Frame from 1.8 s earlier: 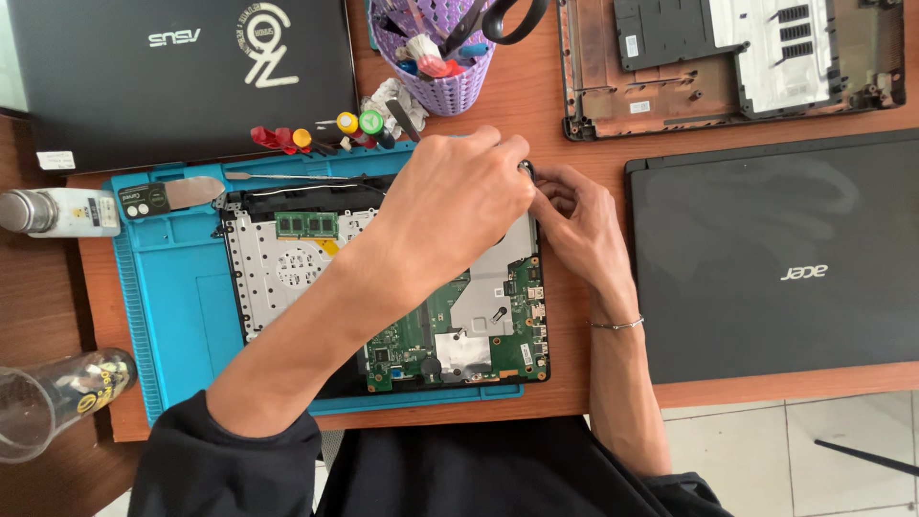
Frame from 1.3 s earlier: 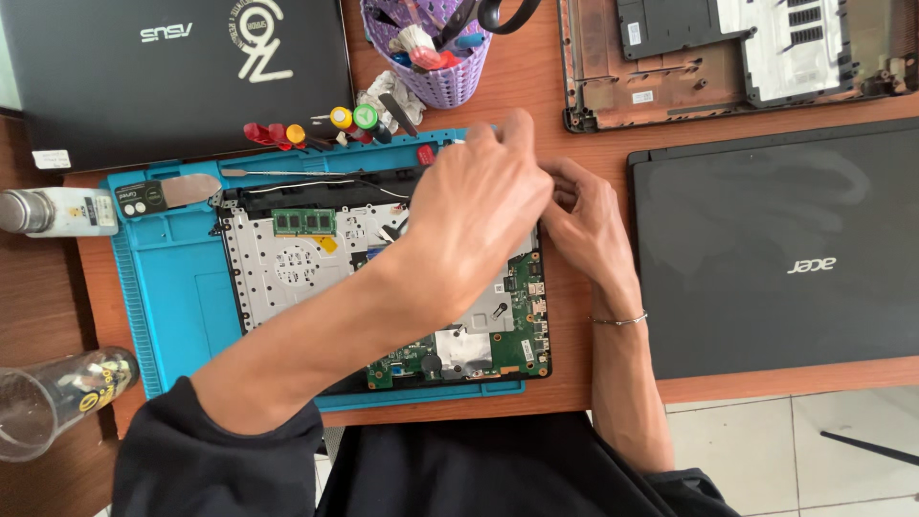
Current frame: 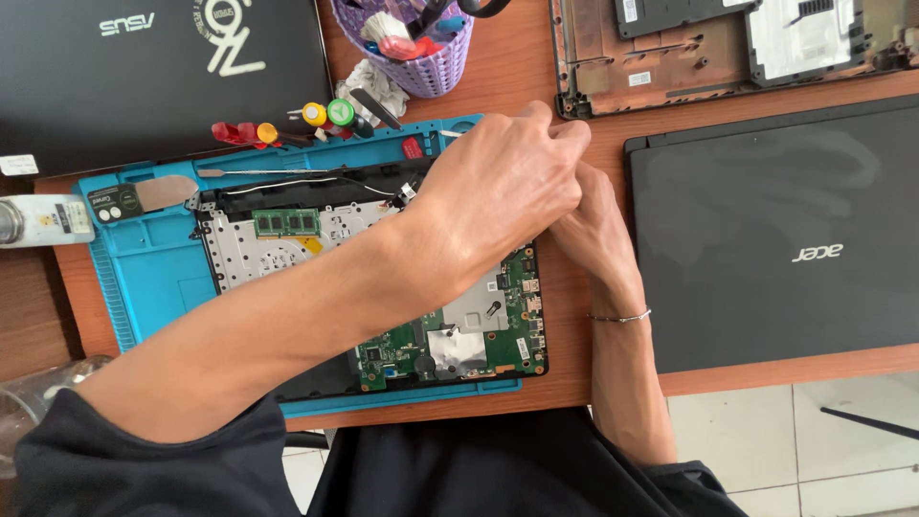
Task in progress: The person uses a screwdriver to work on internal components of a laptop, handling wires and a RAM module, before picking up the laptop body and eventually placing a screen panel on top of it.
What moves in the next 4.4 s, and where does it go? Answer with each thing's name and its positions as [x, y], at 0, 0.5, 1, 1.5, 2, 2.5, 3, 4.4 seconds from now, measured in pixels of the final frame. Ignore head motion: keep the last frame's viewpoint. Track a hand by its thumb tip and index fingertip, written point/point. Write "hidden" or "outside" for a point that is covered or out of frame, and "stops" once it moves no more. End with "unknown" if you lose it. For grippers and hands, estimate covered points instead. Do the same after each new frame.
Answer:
left hand: [501, 199]/[510, 184] [510, 190]/[500, 203] [497, 201]/[502, 206] [505, 198]/[506, 200] [505, 201]/[506, 211] [504, 200]/[507, 205] [497, 199]/[500, 206] [490, 204]/[493, 209]

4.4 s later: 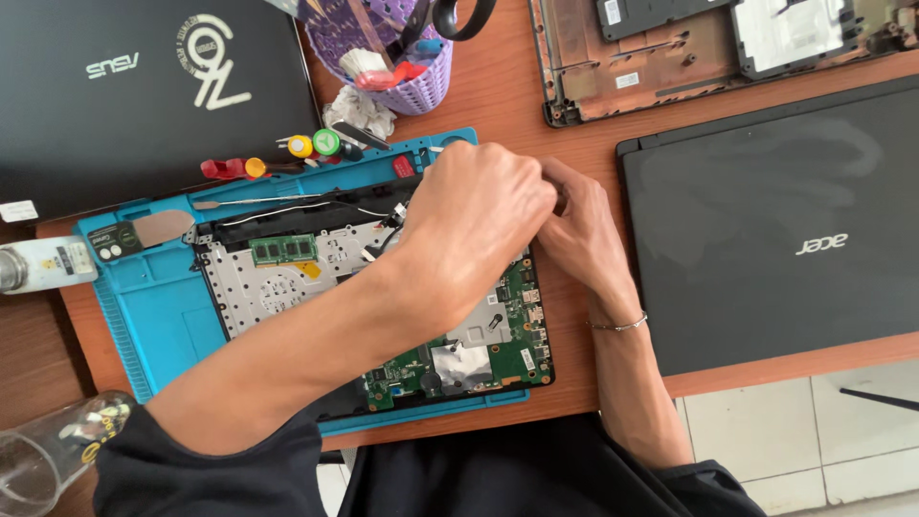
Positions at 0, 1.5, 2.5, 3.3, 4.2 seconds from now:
left hand: [485, 224]/[488, 229] [474, 226]/[477, 234] [497, 224]/[499, 217] [486, 217]/[487, 217] [484, 213]/[491, 188]

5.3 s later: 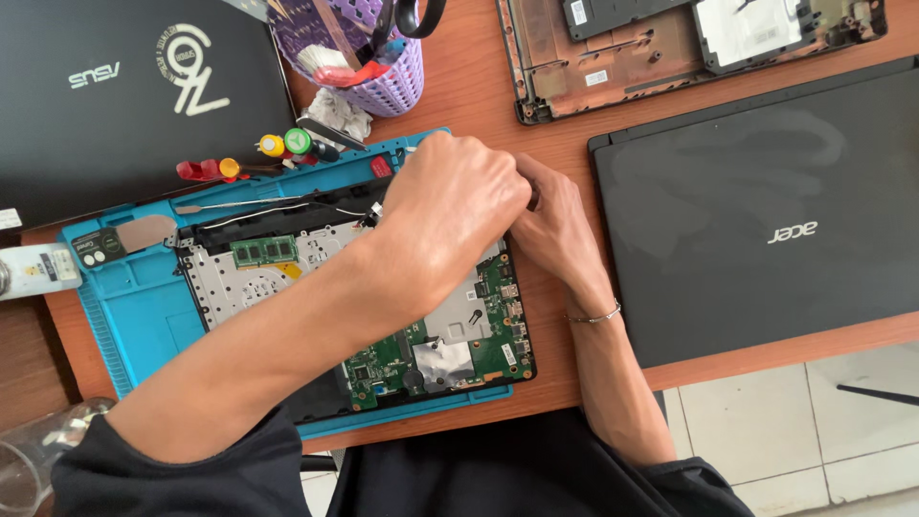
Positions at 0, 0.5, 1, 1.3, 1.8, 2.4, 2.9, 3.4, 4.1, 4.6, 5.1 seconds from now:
lime-green screwdriver with black cap: hidden hidden hidden hidden hidden [402, 261] [361, 283] [366, 280] [409, 229] [416, 224] [415, 232]
left hand: [459, 220]/[466, 222] [462, 219]/[467, 221] [462, 215]/[467, 220] [453, 220]/[460, 219] [443, 212]/[444, 214] [405, 270]/[379, 271] [368, 287]/[349, 288] [376, 282]/[359, 283] [415, 235]/[405, 229] [424, 230]/[413, 224] [426, 237]/[410, 224]
right hand: [494, 193]/[492, 160] [493, 195]/[497, 183] [498, 194]/[496, 172] [502, 190]/[497, 176] [491, 188]/[498, 163] [476, 203]/[485, 197] [488, 205]/[480, 192] [486, 200]/[490, 192] [510, 168]/[515, 163] [500, 187]/[496, 174] [503, 188]/[502, 172]

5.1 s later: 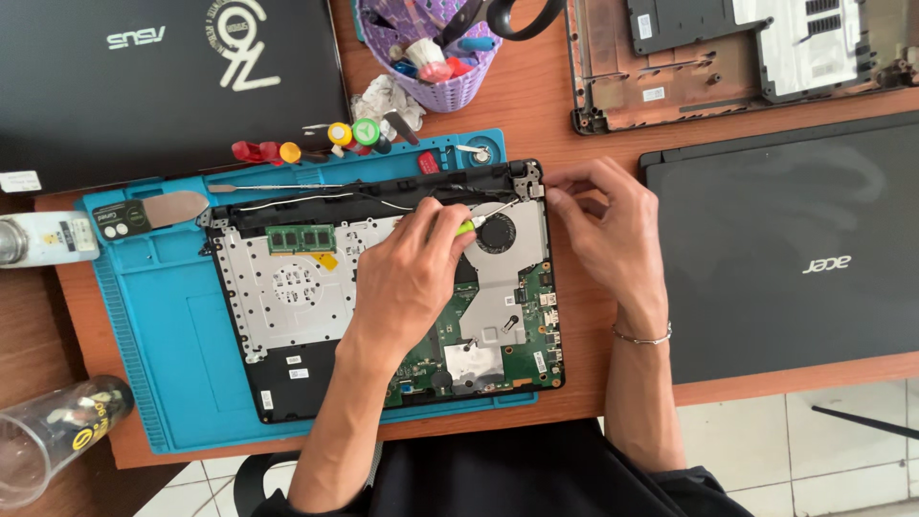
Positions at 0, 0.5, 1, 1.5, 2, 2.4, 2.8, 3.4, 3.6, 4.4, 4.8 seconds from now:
lime-green screwdriver with black cap: [464, 227] [352, 281] [279, 327] [378, 209] [435, 137] hidden hidden hidden hidden hidden [470, 128]
left hand: [472, 233]/[461, 218] [361, 284]/[350, 269] [300, 310]/[281, 297] [389, 218]/[371, 193] [458, 144]/[433, 133] [474, 138]/[448, 127] [469, 132]/[445, 124] [478, 137]/[460, 100] [471, 148]/[465, 105] [470, 146]/[463, 90] [483, 140]/[461, 113]
right hand: [552, 191]/[552, 175] [536, 205]/[540, 200] [518, 213]/[520, 206] [527, 208]/[529, 199] [539, 197]/[542, 188] [543, 197]/[546, 188] [543, 199]/[545, 190] [536, 201]/[539, 186] [531, 205]/[535, 187] [538, 198]/[537, 182] [538, 198]/[540, 176]

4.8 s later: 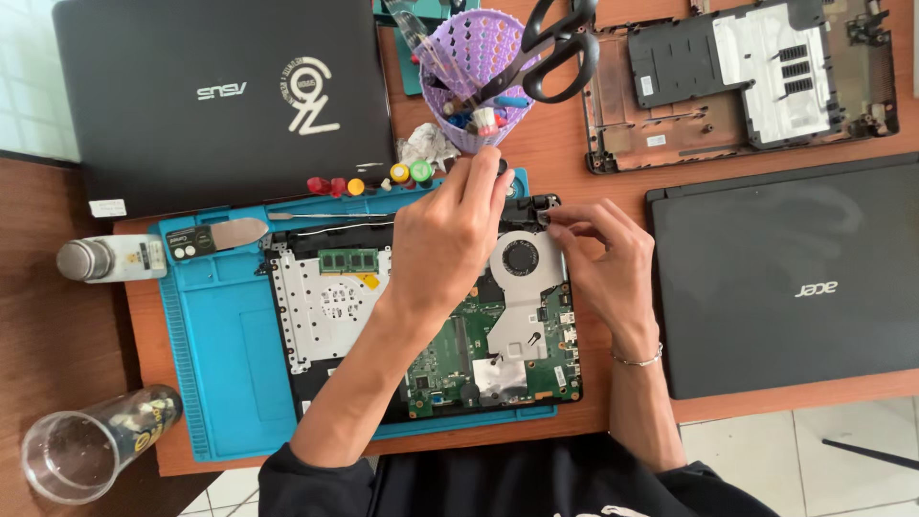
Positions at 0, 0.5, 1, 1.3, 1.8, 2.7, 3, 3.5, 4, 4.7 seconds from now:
lime-green screwdriver with black cap: [501, 168] [494, 173] [495, 166] [496, 163] [491, 183] [483, 218] [469, 220] [468, 220] [462, 221] [455, 221]
left hand: [510, 177]/[494, 156] [500, 179]/[486, 164] [498, 174]/[485, 149] [503, 170]/[488, 128] [504, 165]/[489, 133] [477, 226]/[468, 205] [459, 225]/[445, 207] [457, 228]/[446, 209] [451, 228]/[439, 209] [441, 228]/[432, 208]
right hand: [554, 226]/[555, 206] [536, 253]/[546, 213] [539, 254]/[542, 219] [538, 254]/[538, 220] [530, 233]/[550, 168] [510, 263]/[518, 175] [514, 261]/[520, 175] [511, 262]/[518, 177] [511, 262]/[519, 177] [518, 241]/[521, 196]

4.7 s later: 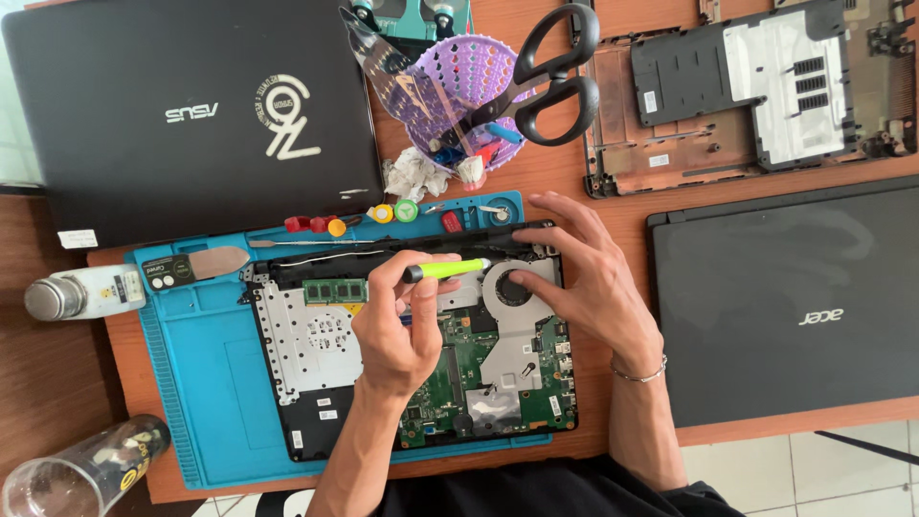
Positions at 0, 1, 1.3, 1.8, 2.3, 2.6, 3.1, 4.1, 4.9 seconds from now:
lime-green screwdriver with black cap: [447, 269] [454, 237] [468, 228] [475, 204] [477, 196] [477, 197] [480, 199] [480, 202] [485, 206]
left hand: [432, 277]/[422, 254] [456, 248]/[441, 227] [474, 236]/[461, 214] [485, 207]/[468, 193] [487, 203]/[469, 182] [488, 203]/[472, 181] [491, 207]/[475, 173] [491, 210]/[475, 185] [498, 215]/[476, 197]
right hand: [514, 280]/[518, 235] [525, 275]/[527, 262] stops

